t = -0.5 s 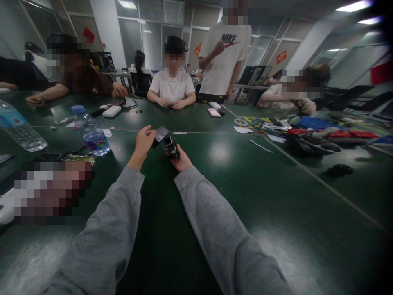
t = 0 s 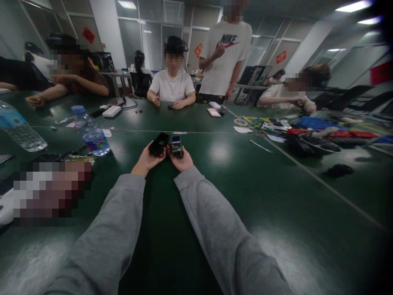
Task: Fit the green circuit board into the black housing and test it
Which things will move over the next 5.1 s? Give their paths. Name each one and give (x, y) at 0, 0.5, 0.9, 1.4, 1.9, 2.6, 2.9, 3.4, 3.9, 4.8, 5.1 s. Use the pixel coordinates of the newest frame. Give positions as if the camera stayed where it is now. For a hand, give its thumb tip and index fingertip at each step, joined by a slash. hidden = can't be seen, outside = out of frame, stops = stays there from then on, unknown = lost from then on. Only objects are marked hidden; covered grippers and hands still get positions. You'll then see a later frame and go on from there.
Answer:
left hand: (153, 142)/(159, 142) (157, 140)/(163, 143) (152, 138)/(162, 141) (152, 140)/(165, 142) (155, 140)/(165, 146) (148, 139)/(163, 142) (150, 139)/(165, 142) (154, 140)/(165, 142) (156, 140)/(165, 143) (160, 141)/(163, 144) (159, 141)/(162, 142)
right hand: (182, 146)/(174, 141) (181, 146)/(173, 141) (181, 146)/(173, 141) (181, 146)/(172, 142) (180, 146)/(171, 143) (180, 146)/(171, 142) (181, 145)/(172, 142) (180, 145)/(172, 142) (179, 145)/(173, 142) (178, 143)/(173, 141) (175, 141)/(175, 137)

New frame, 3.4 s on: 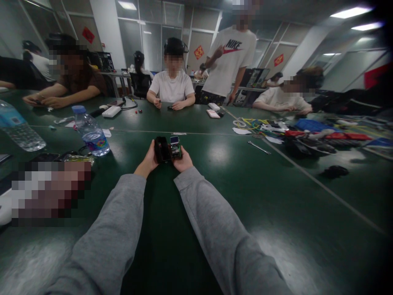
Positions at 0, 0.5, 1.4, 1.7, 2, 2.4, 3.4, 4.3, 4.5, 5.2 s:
green circuit board: (176, 147) (175, 147) (174, 147) (172, 145) (169, 144) (166, 147) (167, 148) hidden hidden hidden
black plastic housing: (162, 150) (163, 151) (164, 150) (164, 149) (164, 149) (162, 150) (163, 151) (175, 148) stops
left hand: (154, 140)/(166, 143) (156, 140)/(165, 144) (160, 141)/(164, 144) (159, 141)/(162, 143) (160, 141)/(162, 142) (157, 141)/(162, 142) (160, 143)/(166, 142) (169, 146)/(170, 136) (170, 146)/(172, 136) (169, 145)/(173, 139)
right hand: (180, 145)/(173, 142) (179, 145)/(173, 142) (178, 144)/(173, 141) (175, 141)/(175, 137) (171, 142)/(174, 135) (176, 142)/(170, 141) (176, 145)/(173, 143) (179, 146)/(175, 145) stops

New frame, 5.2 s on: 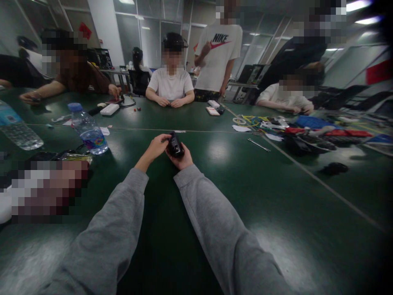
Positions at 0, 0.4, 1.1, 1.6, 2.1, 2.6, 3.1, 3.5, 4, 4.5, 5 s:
black plastic housing: (176, 146) (175, 145) (172, 135) (160, 147) (158, 147) stops
left hand: (168, 143)/(172, 137) (180, 146)/(171, 132) (172, 137)/(167, 123) (151, 138)/(163, 140) (152, 140)/(164, 139) (152, 139)/(164, 139) (153, 140)/(164, 139) (151, 139)/(163, 138) stops

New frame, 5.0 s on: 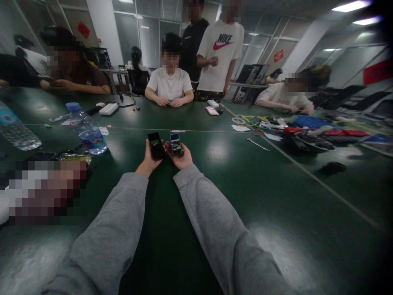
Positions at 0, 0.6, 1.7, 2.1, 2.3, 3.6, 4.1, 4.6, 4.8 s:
black plastic housing: (156, 146) (159, 147) (164, 147) (165, 146) (165, 147) hidden (172, 144) stops
left hand: (148, 139)/(162, 140) (150, 139)/(163, 141) (158, 140)/(158, 141) stops

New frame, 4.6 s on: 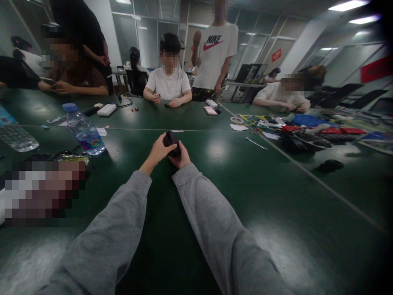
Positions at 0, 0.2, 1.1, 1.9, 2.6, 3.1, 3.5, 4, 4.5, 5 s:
green circuit board: hidden hidden (176, 143) (177, 142) (174, 143) (174, 145) (173, 144) (171, 144) (167, 145) (154, 144)
black plastic housing: (173, 143) (173, 143) (157, 145) (155, 146) (157, 146) (162, 147) (163, 147) (162, 147) (163, 149) (154, 149)
left hand: (174, 145)/(168, 133) (173, 144)/(166, 131) (151, 137)/(159, 140) (151, 139)/(159, 142) (152, 138)/(161, 140) (158, 139)/(160, 140) (161, 140)/(158, 140) (162, 141)/(156, 139) (162, 141)/(158, 138) (151, 137)/(156, 137)
right hand: (178, 141)/(171, 141) (178, 141)/(171, 139) (181, 142)/(173, 138) (181, 142)/(173, 138) (179, 142)/(171, 139) (177, 143)/(172, 140) (178, 142)/(173, 141) (174, 141)/(173, 139) (168, 143)/(167, 137) (174, 141)/(170, 138)

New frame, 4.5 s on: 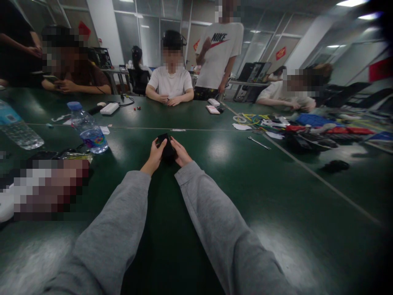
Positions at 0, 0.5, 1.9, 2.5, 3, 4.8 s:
green circuit board: (170, 144) (157, 143) hidden (179, 141) (178, 141) (175, 143)
black plastic housing: (166, 147) (157, 148) (173, 142) (167, 138) (159, 145) hidden
left hand: (165, 140)/(160, 137) (153, 136)/(158, 136) (178, 146)/(170, 132) (166, 140)/(163, 131) (154, 134)/(163, 139) unknown
right hand: (171, 141)/(170, 136) (176, 140)/(172, 137) (178, 139)/(173, 139) (183, 142)/(179, 138) (183, 142)/(175, 138) (181, 142)/(175, 139)

